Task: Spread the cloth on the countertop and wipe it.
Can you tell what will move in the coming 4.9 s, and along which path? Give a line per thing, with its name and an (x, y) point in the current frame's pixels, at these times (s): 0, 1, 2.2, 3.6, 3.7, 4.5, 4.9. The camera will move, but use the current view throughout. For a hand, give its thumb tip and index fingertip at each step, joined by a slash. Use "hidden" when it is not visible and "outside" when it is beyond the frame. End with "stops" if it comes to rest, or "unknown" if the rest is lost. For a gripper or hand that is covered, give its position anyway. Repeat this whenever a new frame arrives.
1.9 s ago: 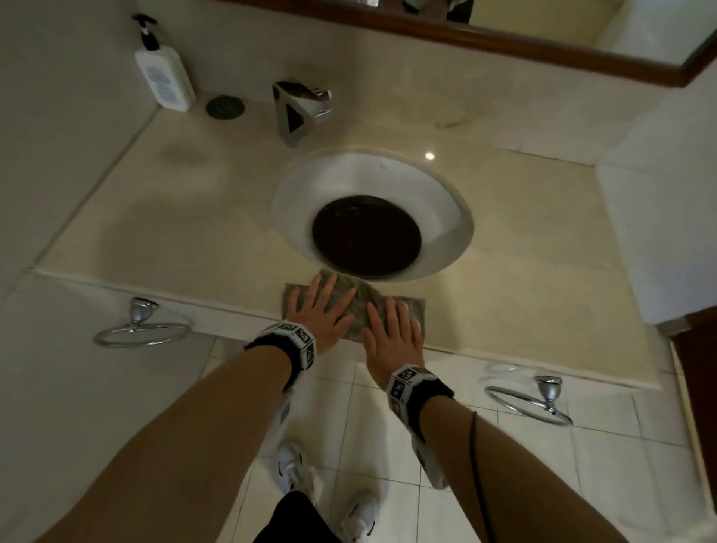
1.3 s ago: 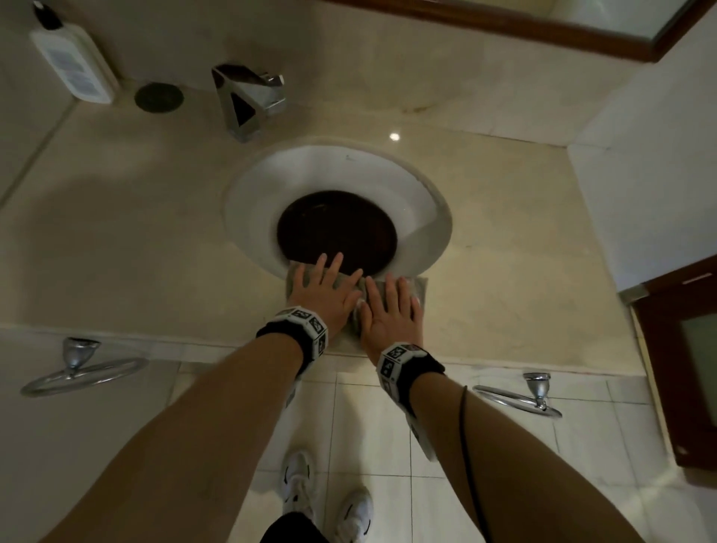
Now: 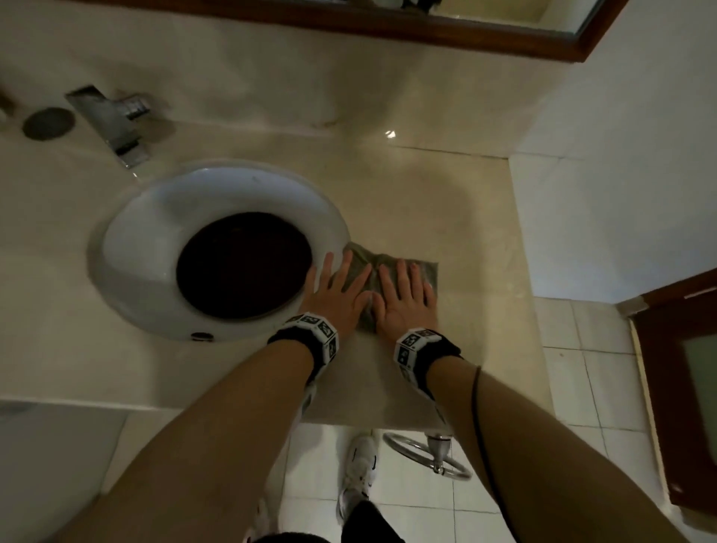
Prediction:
gray-green cleaning cloth: (372, 287) (407, 379) (450, 329) (485, 300) (484, 302) (432, 382) (399, 296)
left hand: (368, 295)/(366, 263) (406, 392)/(406, 354) (449, 341)/(444, 307) (493, 311)/(491, 282) (494, 314)/(490, 285) (432, 393)/(427, 354) (401, 304)/(395, 273)
right hand: (375, 292)/(384, 265) (418, 401)/(428, 359) (460, 344)/(467, 311) (505, 319)/(504, 291) (499, 322)/(506, 294) (449, 412)/(451, 362) (408, 310)/(408, 280)

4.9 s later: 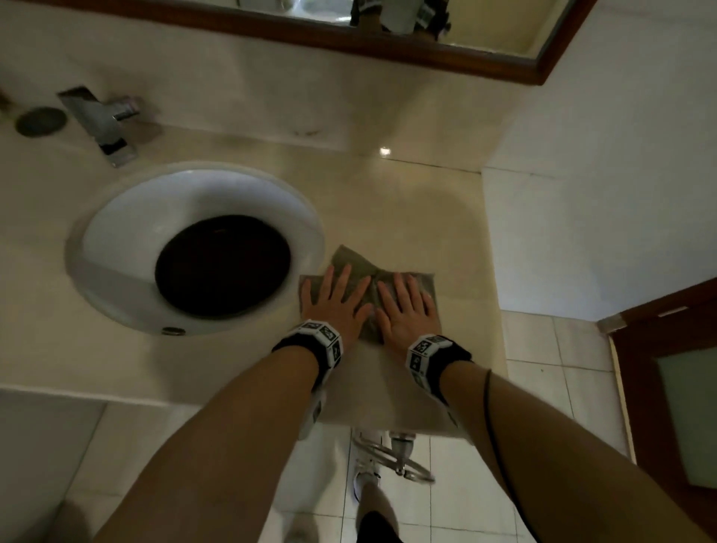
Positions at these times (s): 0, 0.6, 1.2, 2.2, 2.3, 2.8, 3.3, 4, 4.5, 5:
gray-green cleaning cloth: (370, 296) (369, 232) (386, 287) (438, 220) (438, 221) (447, 287) (443, 286) (444, 194) (423, 201) (390, 256)
left hand: (371, 303)/(367, 274) (366, 240)/(359, 216) (385, 300)/(377, 266) (441, 224)/(435, 201) (441, 227)/(435, 204) (450, 293)/(446, 263) (447, 290)/(443, 261) (449, 196)/(444, 176) (420, 206)/(413, 184) (389, 264)/(384, 234)
right hand: (375, 308)/(379, 281) (375, 235)/(378, 214) (396, 304)/(408, 287) (453, 226)/(457, 207) (452, 229)/(458, 209) (460, 297)/(473, 275) (459, 292)/(468, 271) (460, 193)/(462, 183) (436, 202)/(438, 187) (401, 270)/(403, 246)

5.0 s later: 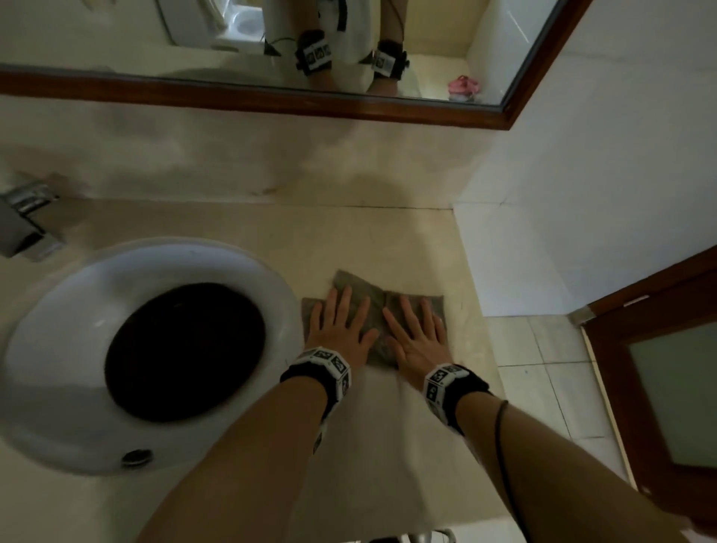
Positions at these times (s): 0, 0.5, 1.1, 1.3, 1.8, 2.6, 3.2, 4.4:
gray-green cleaning cloth: (374, 320) (398, 289) (413, 233) (409, 235) (369, 279) (350, 251) (328, 240) (303, 232)
left hand: (375, 329)/(364, 295) (397, 298)/(391, 269) (418, 238)/(406, 216) (412, 241)/(403, 218) (367, 291)/(358, 263) (350, 260)/(343, 234) (324, 246)/(319, 222) (300, 237)/(297, 213)
right hand: (390, 339)/(387, 307) (408, 301)/(412, 274) (427, 238)/(427, 217) (421, 238)/(423, 216) (377, 283)/(374, 260) (356, 253)/(360, 234) (338, 251)/(340, 228) (310, 233)/(320, 226)

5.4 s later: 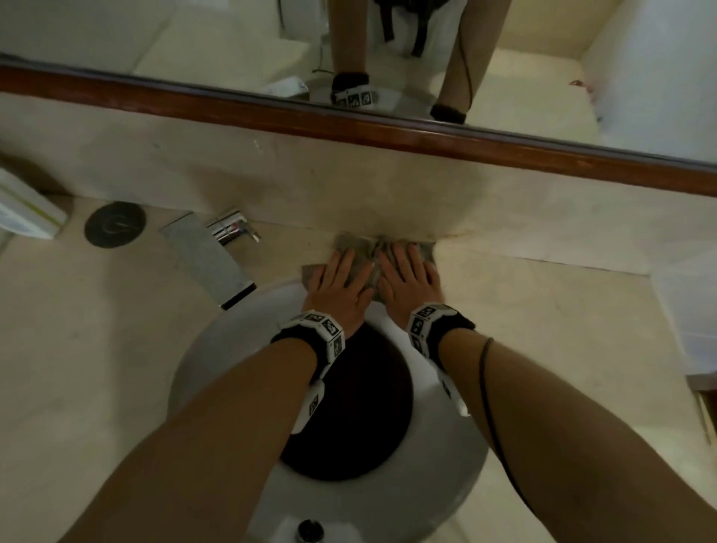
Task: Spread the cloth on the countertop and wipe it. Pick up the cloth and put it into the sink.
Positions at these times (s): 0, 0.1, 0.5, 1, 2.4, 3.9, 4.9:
gray-green cleaning cloth: (372, 268) (384, 271) (429, 286) (397, 273) (198, 324) (176, 247) (154, 317)
left hand: (370, 288)/(370, 259) (382, 292)/(382, 263) (428, 295)/(421, 264) (401, 275)/(384, 244) (205, 338)/(176, 310) (201, 260)/(208, 229) (201, 336)/(193, 298)
right hand: (381, 282)/(384, 251) (394, 287)/(396, 256) (443, 300)/(444, 272) (411, 283)/(411, 255) (229, 351)/(215, 308) (264, 341)/(248, 282) (224, 357)/(237, 328)

